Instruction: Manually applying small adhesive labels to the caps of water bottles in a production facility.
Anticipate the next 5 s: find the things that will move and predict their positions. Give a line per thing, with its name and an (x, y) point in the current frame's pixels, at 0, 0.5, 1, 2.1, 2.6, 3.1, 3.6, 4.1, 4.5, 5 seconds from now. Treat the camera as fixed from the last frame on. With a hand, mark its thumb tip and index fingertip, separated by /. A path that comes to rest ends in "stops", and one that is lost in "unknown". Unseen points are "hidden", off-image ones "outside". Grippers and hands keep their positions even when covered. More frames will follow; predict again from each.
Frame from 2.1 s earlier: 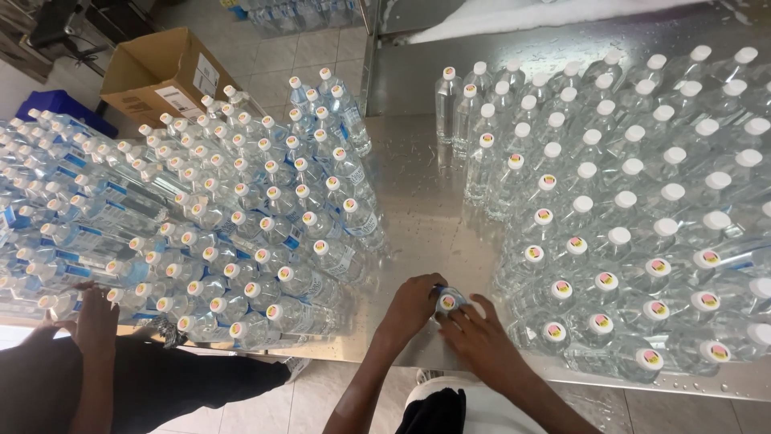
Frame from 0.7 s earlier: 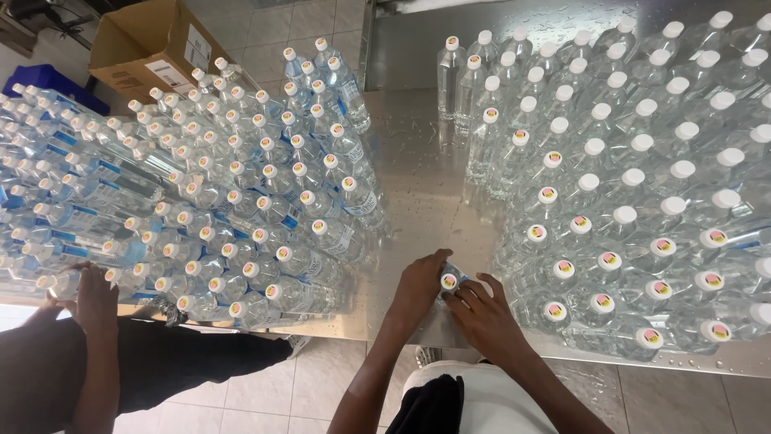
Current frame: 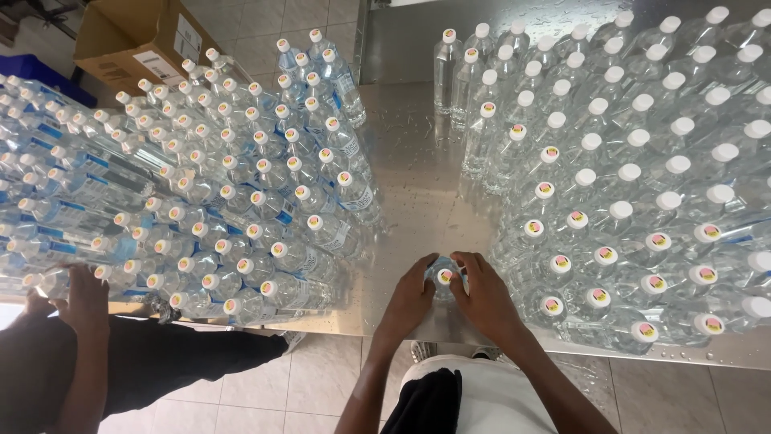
blue and white label sleeve: (443, 272) (445, 270) (445, 289) (443, 273) stops
left hand: (430, 276)/(435, 253) (431, 271)/(438, 254) (430, 272)/(439, 254) (426, 276)/(430, 259) (427, 264)/(435, 249) (418, 261)/(435, 251) (418, 266)/(432, 253) stops
right hand: (455, 274)/(453, 258) (462, 283)/(455, 260) (463, 283)/(455, 258) (458, 291)/(458, 264) (467, 284)/(461, 258) (463, 289)/(459, 261) (463, 287)/(460, 262) (467, 290)/(463, 264) (464, 290)/(463, 265) (457, 300)/(464, 268)

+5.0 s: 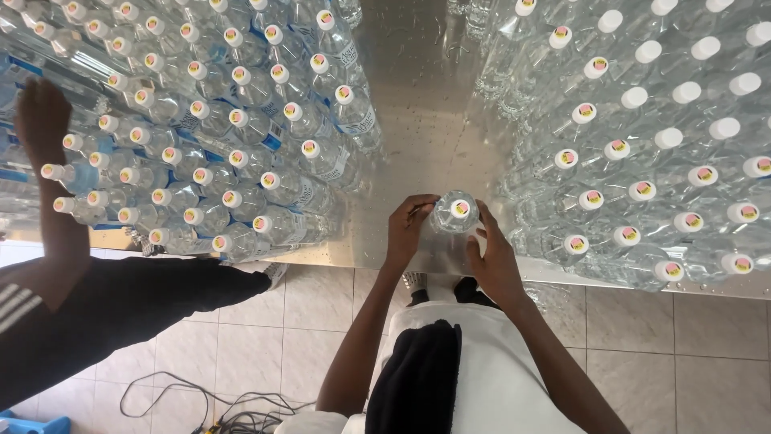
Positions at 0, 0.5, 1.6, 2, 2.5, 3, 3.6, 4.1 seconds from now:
clear water bottle with stickered cap: (455, 213) (448, 213) (326, 198) stops
clear water bottle with stickered cap: (543, 171) (543, 171) (539, 172) (524, 181) (473, 218) stops
blue and white label sleeve: (453, 213) (444, 214) hidden hidden (333, 200) stops
blue and white label sleeve: hidden hidden hidden hidden outside outside (505, 251) hidden
left hand: (428, 203)/(436, 196) (417, 197)/(423, 196) (531, 197)/(529, 149) (536, 204)/(513, 161) (475, 247)/(446, 191) (441, 215)/(442, 183) (478, 241)/(488, 222) (463, 248)/(472, 276)
right hand: (471, 239)/(482, 204) (431, 234)/(457, 203) (711, 318)/(723, 306) outside outside outside (508, 255)/(540, 222) (446, 268)/(458, 275)

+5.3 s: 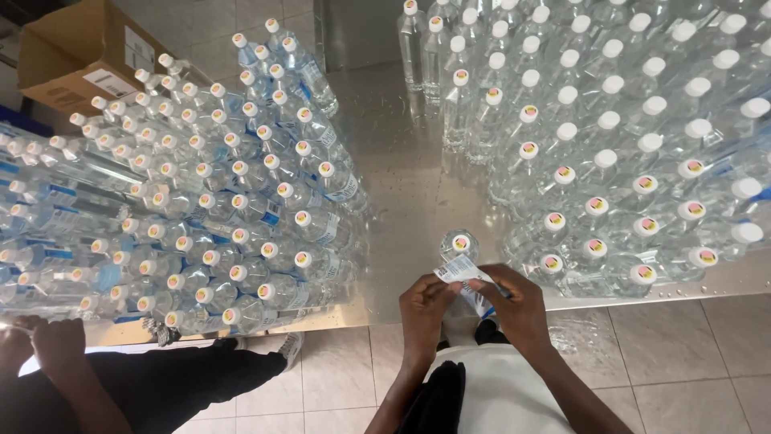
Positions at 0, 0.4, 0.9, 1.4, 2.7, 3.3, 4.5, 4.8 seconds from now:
blue and white label sleeve: (461, 272) (468, 265) (446, 269) (467, 244) (461, 236) stops
left hand: (460, 285)/(455, 276) (472, 290)/(455, 271) (418, 256)/(421, 251) (454, 226)/(445, 220) (446, 242)/(454, 209) (442, 234)/(447, 218) (439, 238)/(441, 219) (437, 226)/(444, 218)
right hand: (471, 281)/(474, 283) (472, 268)/(489, 263) (465, 287)/(472, 280) (490, 245)/(487, 250) (472, 246)/(480, 250) (472, 245)/(473, 241) (477, 244)/(474, 225) (475, 233)/(469, 218)

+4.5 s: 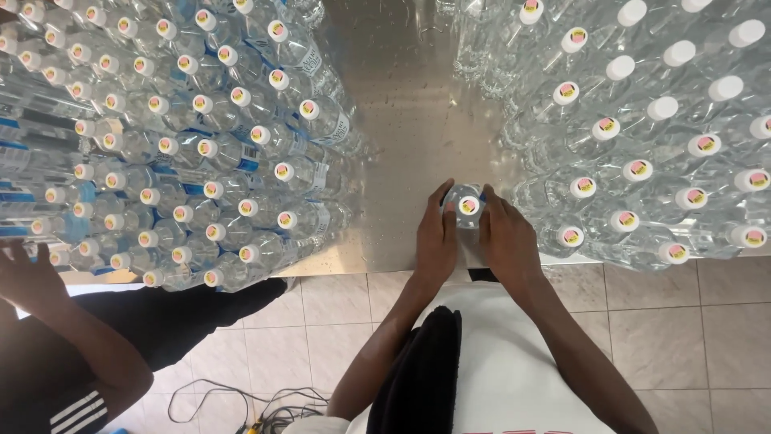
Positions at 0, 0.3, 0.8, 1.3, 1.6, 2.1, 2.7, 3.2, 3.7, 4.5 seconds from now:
left hand: (446, 206)/(449, 182) (444, 192)/(453, 179) (458, 183)/(463, 177) (459, 186)/(465, 176) (454, 214)/(455, 182) (454, 222)/(455, 184) (457, 194)/(464, 178) (453, 215)/(460, 180) (462, 220)/(471, 186) (455, 196)/(463, 176)
right hand: (488, 212)/(486, 188) (488, 199)/(482, 181) (489, 196)/(483, 183) (488, 194)/(479, 178) (493, 212)/(488, 179) (488, 220)/(497, 187) (499, 207)/(496, 183) (491, 224)/(499, 188) (491, 226)/(500, 189) (505, 203)/(495, 180)

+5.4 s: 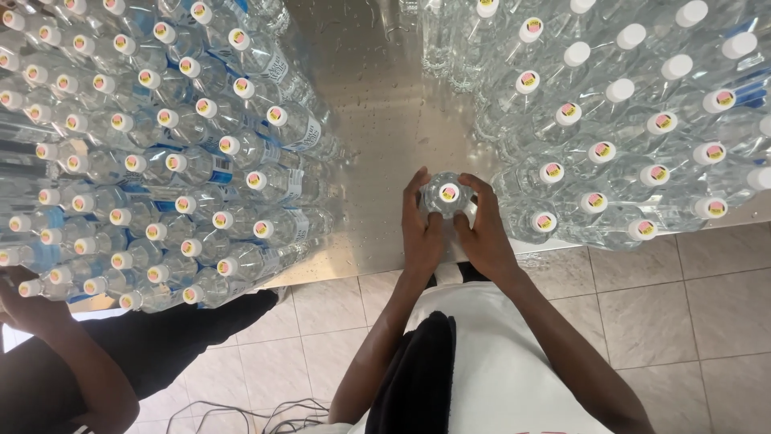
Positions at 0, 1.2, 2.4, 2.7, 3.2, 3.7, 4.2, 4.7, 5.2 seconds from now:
clear water bottle with stickered cap: (447, 194) (448, 194) (322, 166) stops
clear water bottle with stickered cap: (467, 48) (467, 48) (467, 48) (467, 48) (460, 25) (424, 163) (427, 170) stops
blue and white label sleeve: (443, 194) (445, 194) (328, 173) stops
blue and white label sleeve: hidden hidden hidden hidden hidden outside outside (432, 232) (442, 238)
left hand: (433, 212)/(427, 173) (425, 208)/(424, 178) (355, 223)/(348, 216) (419, 126)/(397, 101) (453, 58)/(418, 6) (428, 183)/(414, 157) (468, 235)/(464, 188) (398, 234)/(425, 218) (419, 232)/(442, 223)
right hand: (465, 215)/(462, 177) (460, 214)/(475, 176) (347, 198)/(365, 145) (490, 249)/(501, 199) outside outside (763, 212)/(765, 195) (465, 246)/(477, 210) (406, 261)/(426, 262)

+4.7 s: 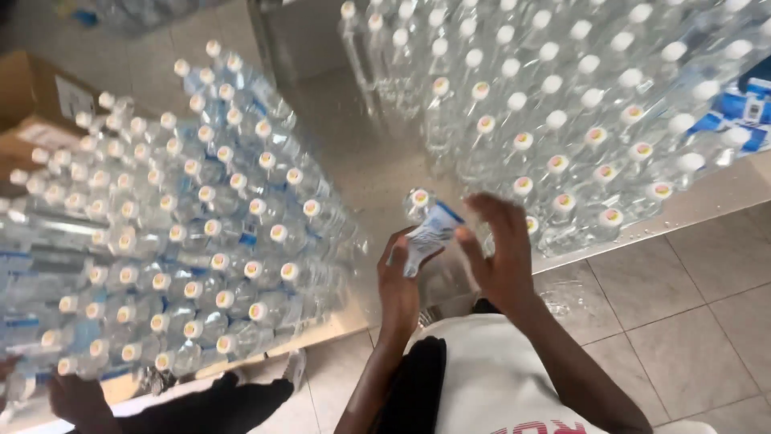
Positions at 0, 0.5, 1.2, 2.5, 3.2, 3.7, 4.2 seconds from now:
clear water bottle with stickered cap: (418, 207) (418, 207) (418, 207) (418, 207) (418, 207) (418, 207) (421, 226)
blue and white label sleeve: (430, 236) (440, 246) (452, 257) (430, 238) (417, 242) (418, 202) (423, 220)
left hand: (403, 245)/(423, 232) (423, 261)/(441, 252) (432, 222)/(445, 246) (436, 261)/(422, 241) (400, 236)/(395, 209) (411, 187)/(409, 185) (406, 214)/(416, 196)
right hand: (457, 237)/(461, 210) (414, 281)/(433, 280) (452, 270)/(451, 240) (448, 247)/(444, 233) (445, 238)/(444, 239) (444, 219)/(443, 208) (417, 250)/(431, 213)

